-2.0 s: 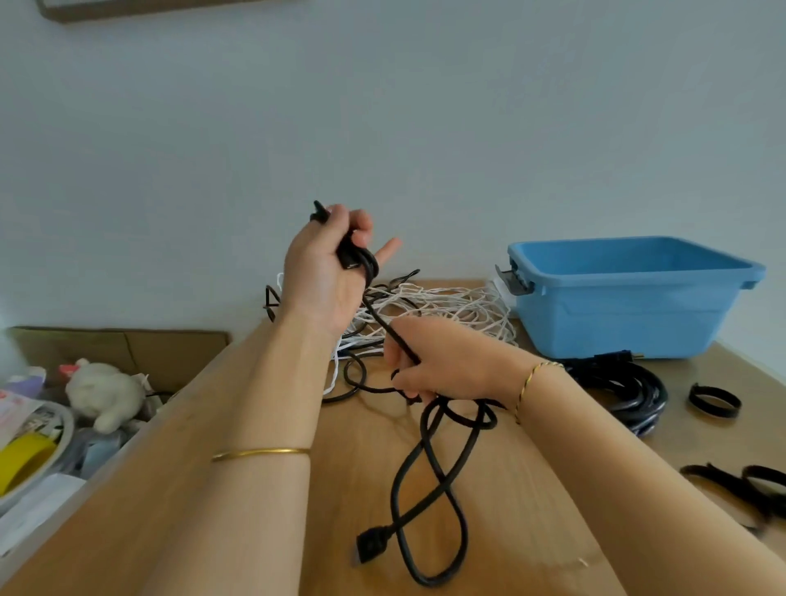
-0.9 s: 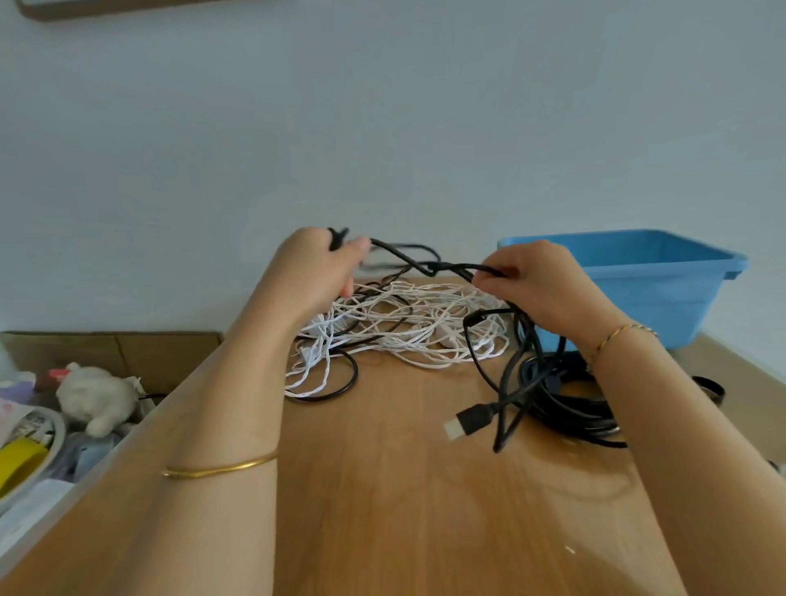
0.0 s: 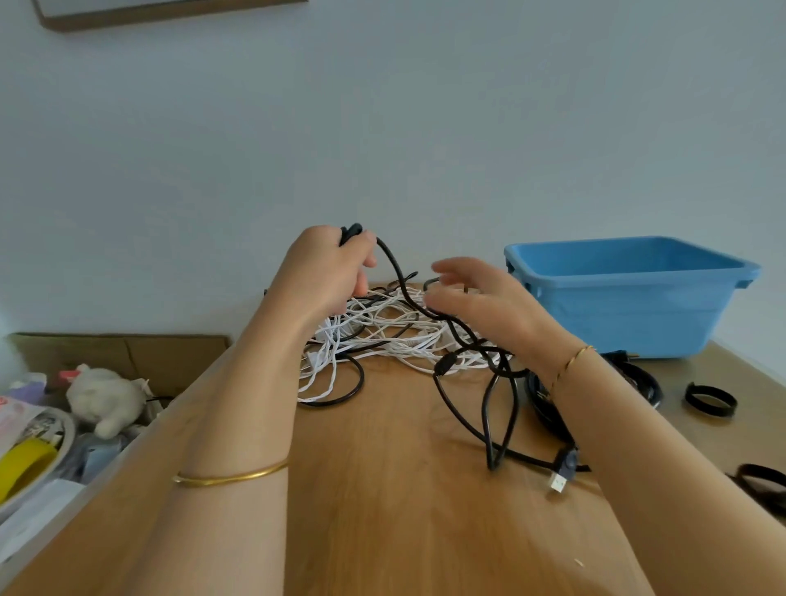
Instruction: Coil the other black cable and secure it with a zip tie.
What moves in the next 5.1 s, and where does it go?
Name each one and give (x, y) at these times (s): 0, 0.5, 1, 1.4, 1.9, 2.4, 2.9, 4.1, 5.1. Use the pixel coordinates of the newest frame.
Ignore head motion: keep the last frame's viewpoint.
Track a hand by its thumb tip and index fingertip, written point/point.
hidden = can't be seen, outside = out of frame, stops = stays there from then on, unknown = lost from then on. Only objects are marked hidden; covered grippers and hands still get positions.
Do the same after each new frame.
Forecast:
black USB cable: (352, 237) (384, 276) (322, 231) (345, 223) (411, 293) (394, 246) (335, 213) (420, 270) (396, 248)
left hand: (365, 231)/(373, 261) (405, 235)/(411, 279) (307, 172)/(318, 186) (385, 239)/(366, 249) (447, 285)/(446, 310) (382, 187)/(444, 198) (360, 207)/(362, 221) (423, 221)/(464, 244) (428, 264)/(405, 273)
right hand: (424, 288)/(426, 260) (469, 242)/(455, 262) (390, 348)/(399, 358) (413, 310)/(413, 307) (481, 242)/(459, 234) (412, 299)/(410, 319) (390, 336)/(391, 344) (472, 228)/(457, 239) (436, 282)/(430, 269)

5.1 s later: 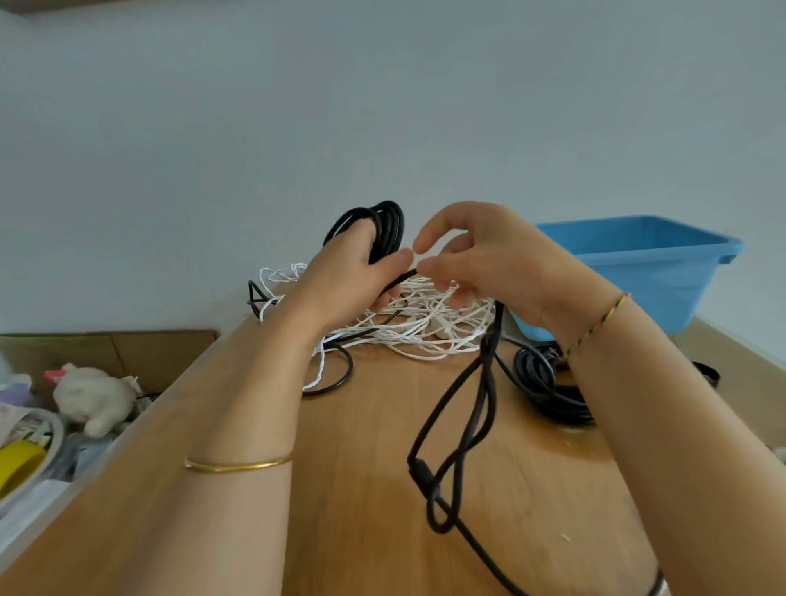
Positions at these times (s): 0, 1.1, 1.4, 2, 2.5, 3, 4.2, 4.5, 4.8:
black USB cable: (378, 231) (360, 254) (318, 240) (364, 241) (383, 278) (389, 277) (379, 275) (339, 244) (313, 241)
left hand: (411, 247)/(389, 257) (354, 202)/(367, 216) (298, 156)/(333, 184) (411, 241)/(369, 250) (436, 296)/(396, 321) (405, 294)/(385, 313) (386, 213)/(395, 252) (319, 170)/(350, 193) (309, 196)/(320, 200)
right hand: (419, 265)/(413, 252) (398, 290)/(392, 297) (381, 346)/(366, 344) (401, 303)/(412, 313) (422, 272)/(400, 261) (411, 265)/(402, 256) (413, 283)/(411, 302) (396, 354)/(380, 332) (395, 356)/(391, 354)

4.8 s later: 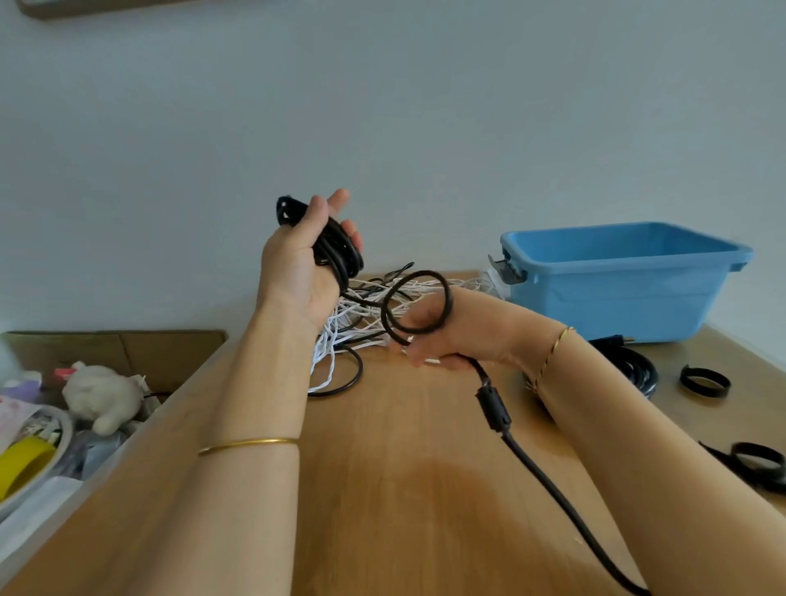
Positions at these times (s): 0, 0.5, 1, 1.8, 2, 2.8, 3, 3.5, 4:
black USB cable: (329, 243) (345, 247) (401, 305) (374, 247) (349, 247) (391, 308) (412, 296) (423, 274) (413, 263)
left hand: (325, 200)/(336, 204) (375, 256)/(361, 263) (447, 283)/(445, 315) (348, 190)/(394, 198) (342, 202)/(355, 217) (429, 258)/(443, 299) (424, 240)/(453, 291) (411, 215)/(430, 251) (394, 222)/(438, 258)
right hand: (408, 358)/(404, 356) (425, 249)/(430, 263) (534, 212)/(530, 229) (414, 290)/(408, 326) (401, 337)/(399, 352) (446, 230)/(434, 224) (450, 220)/(439, 227) (444, 224)/(429, 203) (429, 256)/(420, 263)

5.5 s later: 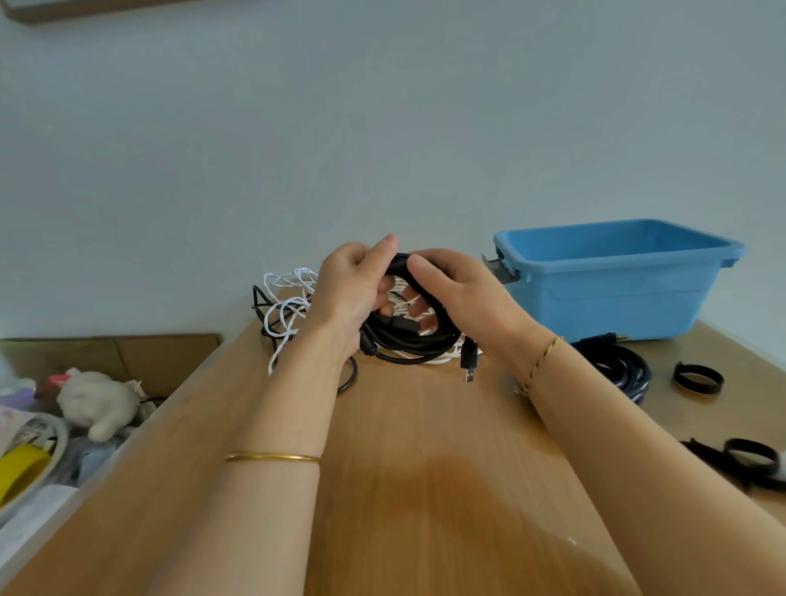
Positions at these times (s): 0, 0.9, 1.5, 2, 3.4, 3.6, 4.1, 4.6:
black USB cable: (411, 313) (450, 313) (601, 358) (577, 355) (445, 312) (443, 308) (432, 312) (438, 320)
black strap tie: (710, 458) (710, 458) (710, 458) (680, 460) (452, 306) (450, 304) (436, 314) (440, 320)
left hand: (392, 232)/(380, 264) (437, 232)/(441, 248) (576, 272)/(575, 287) (545, 274)/(546, 292) (457, 241)/(445, 245) (429, 282)/(443, 247) (406, 282)/(423, 254) (423, 285)/(426, 283)
right hand: (407, 260)/(392, 268) (462, 242)/(457, 280) (723, 386)/(685, 394) (675, 422)/(705, 441) (439, 278)/(473, 276) (437, 279)/(470, 277) (431, 286)/(431, 256) (445, 291)/(439, 279)

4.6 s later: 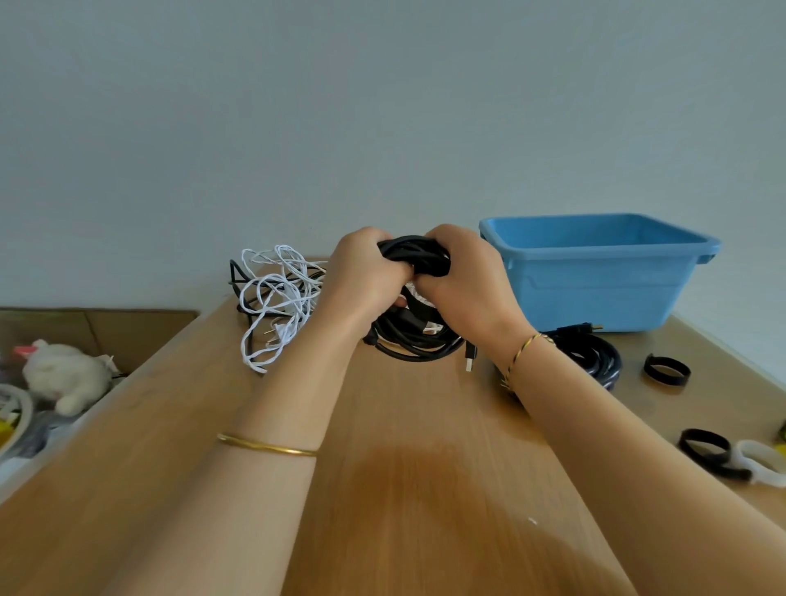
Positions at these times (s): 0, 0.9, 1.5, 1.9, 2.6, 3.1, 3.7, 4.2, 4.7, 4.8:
black USB cable: (415, 301) (391, 284) (409, 285) (411, 289) (409, 291) (418, 289) (412, 308) (397, 276) (410, 282) (413, 282)
black strap tie: (418, 301) (388, 279) (403, 272) (405, 274) (409, 262) (422, 270) (418, 273) (430, 258) (425, 229) (425, 230)
left hand: (402, 265)/(404, 262) (369, 259)/(374, 256) (379, 257)/(402, 239) (386, 252)/(403, 235) (389, 257)/(395, 253) (432, 237)/(415, 240) (423, 231)/(400, 267) (385, 208)/(371, 234) (409, 209)/(410, 228) (416, 212)/(422, 230)
right hand: (424, 272)/(419, 259) (387, 278)/(399, 281) (415, 254)/(421, 215) (413, 252)/(409, 229) (406, 253)/(407, 245) (425, 253)/(428, 251) (412, 272)/(415, 260) (420, 261)/(442, 240) (457, 235)/(443, 261) (458, 217)/(445, 259)

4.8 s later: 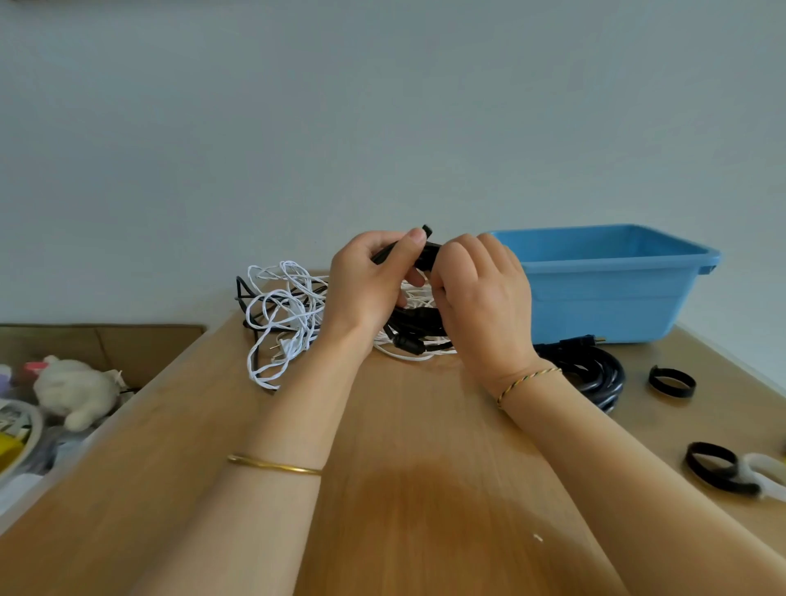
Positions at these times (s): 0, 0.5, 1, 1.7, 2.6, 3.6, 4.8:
black USB cable: (415, 299) (418, 301) (421, 303) (427, 305) (440, 313) (446, 309) (450, 322)
black strap tie: (426, 248) (425, 251) (442, 256) (440, 252) (466, 237) (465, 251) (449, 288)
left hand: (417, 230)/(424, 247) (418, 232)/(426, 249) (409, 243)/(418, 238) (413, 238)/(429, 241) (434, 253)/(441, 251) (446, 276)/(445, 246) (457, 283)/(448, 271)
right hand: (457, 236)/(446, 276) (458, 261)/(450, 274) (425, 259)/(439, 248) (434, 244)/(451, 247) (442, 243)/(454, 244) (444, 240)/(447, 234) (445, 245)/(457, 236)

